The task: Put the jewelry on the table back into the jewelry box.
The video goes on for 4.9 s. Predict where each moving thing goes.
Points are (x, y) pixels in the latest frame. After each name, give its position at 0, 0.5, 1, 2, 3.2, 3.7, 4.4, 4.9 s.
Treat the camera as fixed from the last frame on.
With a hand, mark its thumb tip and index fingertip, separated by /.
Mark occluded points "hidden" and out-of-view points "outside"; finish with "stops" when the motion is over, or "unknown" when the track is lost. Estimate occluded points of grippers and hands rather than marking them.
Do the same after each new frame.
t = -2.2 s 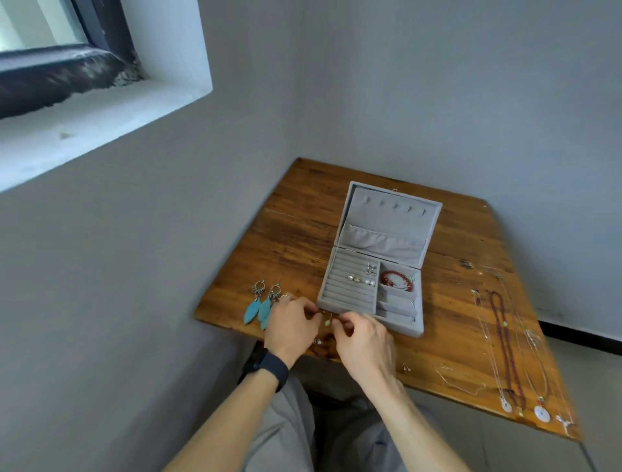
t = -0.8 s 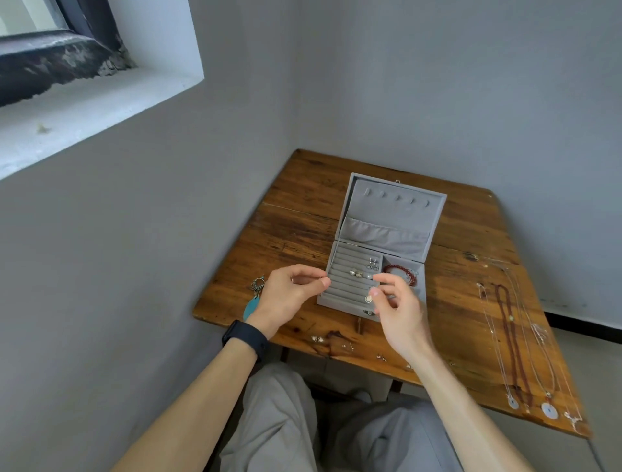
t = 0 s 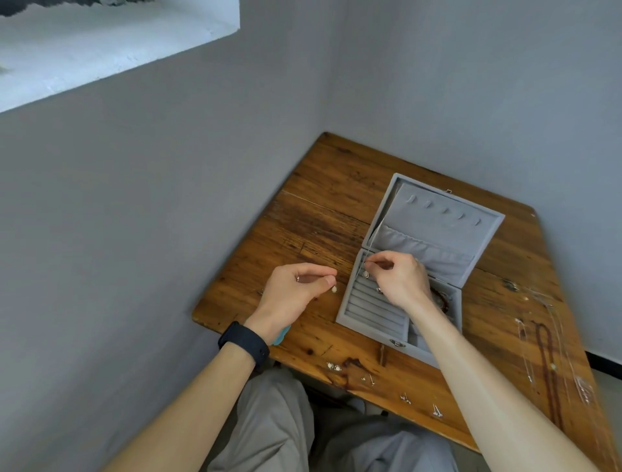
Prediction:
small pearl drop earring: (334, 288) (334, 286) (345, 289) (385, 287) (374, 270) stops
left hand: (334, 278)/(337, 269) (333, 275)/(338, 267) (346, 274)/(353, 268) (365, 277)/(368, 265) (357, 281)/(357, 249) (357, 278)/(359, 249) (260, 286)/(257, 260) (253, 292)/(247, 261)
right hand: (368, 260)/(365, 261) (368, 257)/(366, 260) (375, 258)/(371, 254) (387, 279)/(387, 280) (379, 261)/(378, 259) (391, 270)/(387, 264) (352, 342)/(349, 325) (298, 282)/(309, 271)

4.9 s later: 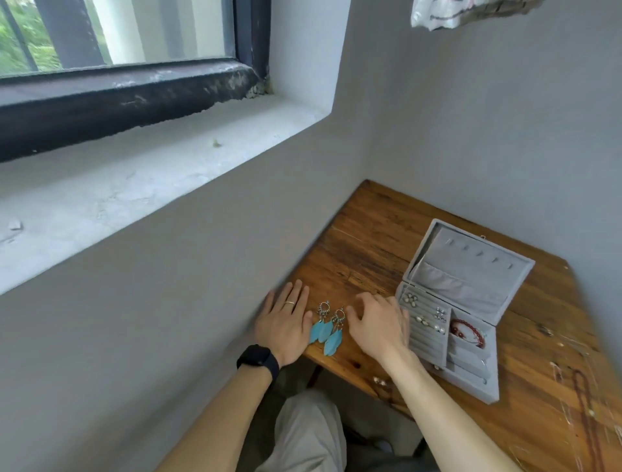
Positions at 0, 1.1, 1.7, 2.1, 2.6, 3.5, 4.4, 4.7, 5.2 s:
turquoise feather earring: (334, 335) (426, 373) (495, 416) (499, 422) (522, 418) (467, 329) (442, 267) (434, 273) (441, 269)
turquoise feather earring: (321, 325) (317, 325) (373, 330) (481, 373) (507, 420) (467, 329) (425, 277) stops
left hand: (310, 307)/(303, 282) (329, 298)/(330, 297) (371, 290)/(371, 288) (472, 310)/(473, 312) (523, 363)/(519, 364) (467, 285)/(463, 287) (434, 249)/(429, 243) stops
right hand: (349, 302)/(356, 295) (451, 352)/(455, 353) (499, 379)/(501, 376) (517, 370)/(507, 356) (522, 373)/(526, 363) (473, 295)/(466, 298) (450, 243)/(443, 246) (448, 249)/(438, 254) (453, 242)/(447, 243)

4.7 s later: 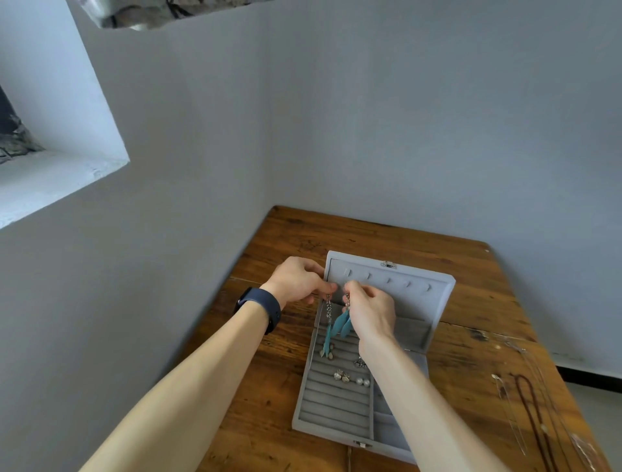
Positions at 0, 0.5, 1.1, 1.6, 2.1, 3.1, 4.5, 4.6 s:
turquoise feather earring: (343, 317) (346, 313) (343, 307) (343, 303) (350, 332) (370, 294) (336, 293) (337, 294)
right hand: (351, 283)/(342, 292) (352, 276)/(346, 279) (350, 277)/(345, 282) (358, 277)/(348, 282) (346, 285)/(342, 291) (377, 304)/(378, 299) (333, 331)/(331, 311) (338, 330)/(338, 311)

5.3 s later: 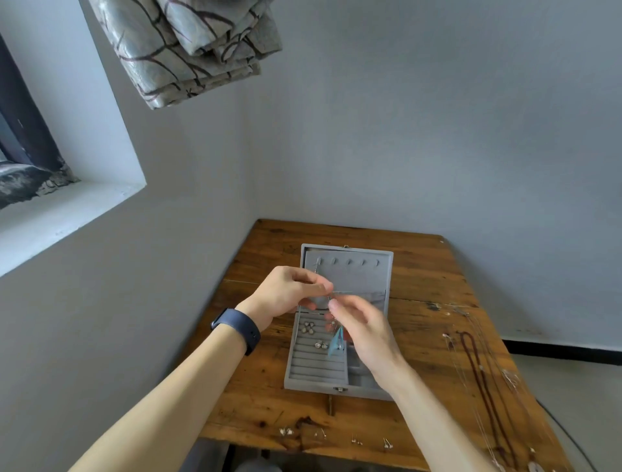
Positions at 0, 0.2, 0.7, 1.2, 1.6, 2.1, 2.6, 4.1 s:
turquoise feather earring: (337, 338) (353, 351) (383, 348) (357, 325) (342, 311) (326, 298) (322, 301) (316, 284)
left hand: (331, 283)/(328, 288) (341, 294)/(335, 300) (350, 306)/(348, 309) (346, 301)/(343, 303) (316, 270)/(292, 243) (307, 274)/(305, 257) (306, 272)/(303, 258) (305, 273)/(302, 261)
right hand: (330, 303)/(327, 298) (343, 315)/(337, 312) (369, 320)/(362, 313) (352, 307)/(347, 312) (336, 267)/(330, 272) (321, 260)/(315, 268) (320, 264)/(314, 272) (325, 297)/(319, 288)

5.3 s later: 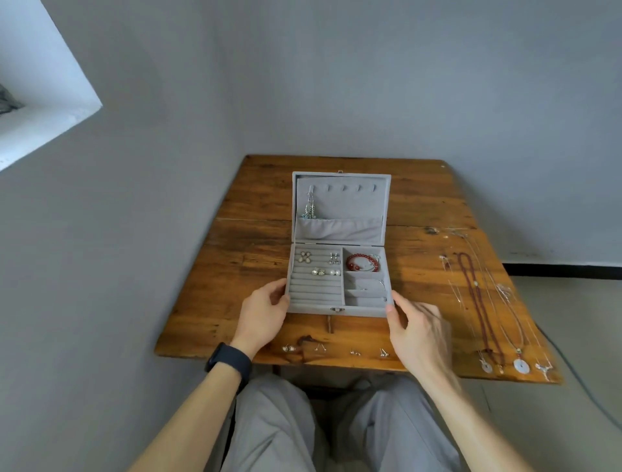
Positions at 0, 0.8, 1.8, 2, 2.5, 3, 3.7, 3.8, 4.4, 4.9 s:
pearl stud earring: (292, 348) (292, 348) (311, 315) (313, 278) (296, 273) (297, 272) hidden hidden hidden (303, 273)
pearl stud earring: (285, 348) (285, 348) (262, 322) (251, 309) hidden hidden (302, 274) stops
left hand: (287, 293)/(285, 276) (276, 346)/(281, 329) (258, 320)/(260, 316) (246, 310)/(248, 306) (248, 312)/(248, 309) (249, 312)/(249, 309) (299, 273)/(301, 273) (297, 271)/(300, 272) (295, 275)/(301, 269) (298, 284)/(299, 274)
right hand: (390, 306)/(392, 293) (320, 356)/(322, 338) (314, 321)/(311, 315) (317, 283)/(314, 279) (294, 272)/(294, 270) (292, 271)/(293, 269) (362, 304)/(365, 289) (362, 304)/(366, 290) (367, 308)/(367, 292) (368, 310)/(369, 286)

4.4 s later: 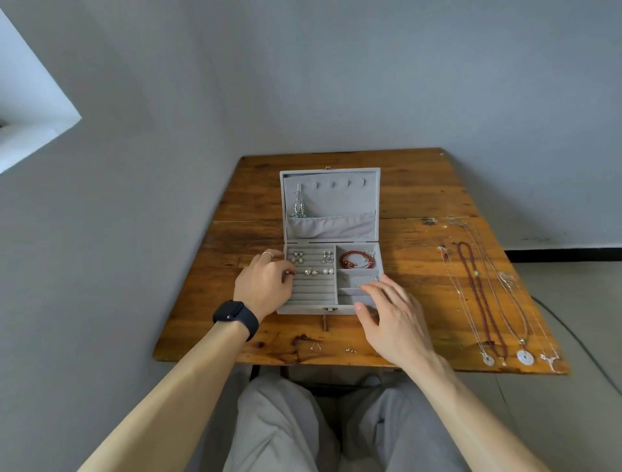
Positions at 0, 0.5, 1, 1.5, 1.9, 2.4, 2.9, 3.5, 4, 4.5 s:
thin silver earring: (320, 346) (320, 346) (320, 346) (320, 346) (320, 346) (318, 345) (291, 299) (284, 298) hidden hidden
thin silver earring: (312, 347) (312, 347) (312, 347) (312, 347) (312, 347) (308, 347) hidden hidden (279, 300) (285, 291)
left hand: (288, 273)/(294, 267) (291, 282)/(293, 272) (289, 280)/(292, 266) (285, 286)/(290, 265) (305, 352)/(305, 337) (303, 345)/(303, 340) (258, 326)/(261, 326) (257, 326)/(260, 327) (276, 296)/(277, 297) (281, 293)/(284, 292)
right hand: (361, 302)/(362, 287) (361, 305)/(363, 281) (363, 308)/(362, 282) (360, 309)/(361, 282) (327, 359)/(327, 346) (323, 351)/(321, 345) (289, 295)/(291, 294) (281, 295)/(285, 291) (356, 318)/(357, 303) (357, 322)/(358, 299)

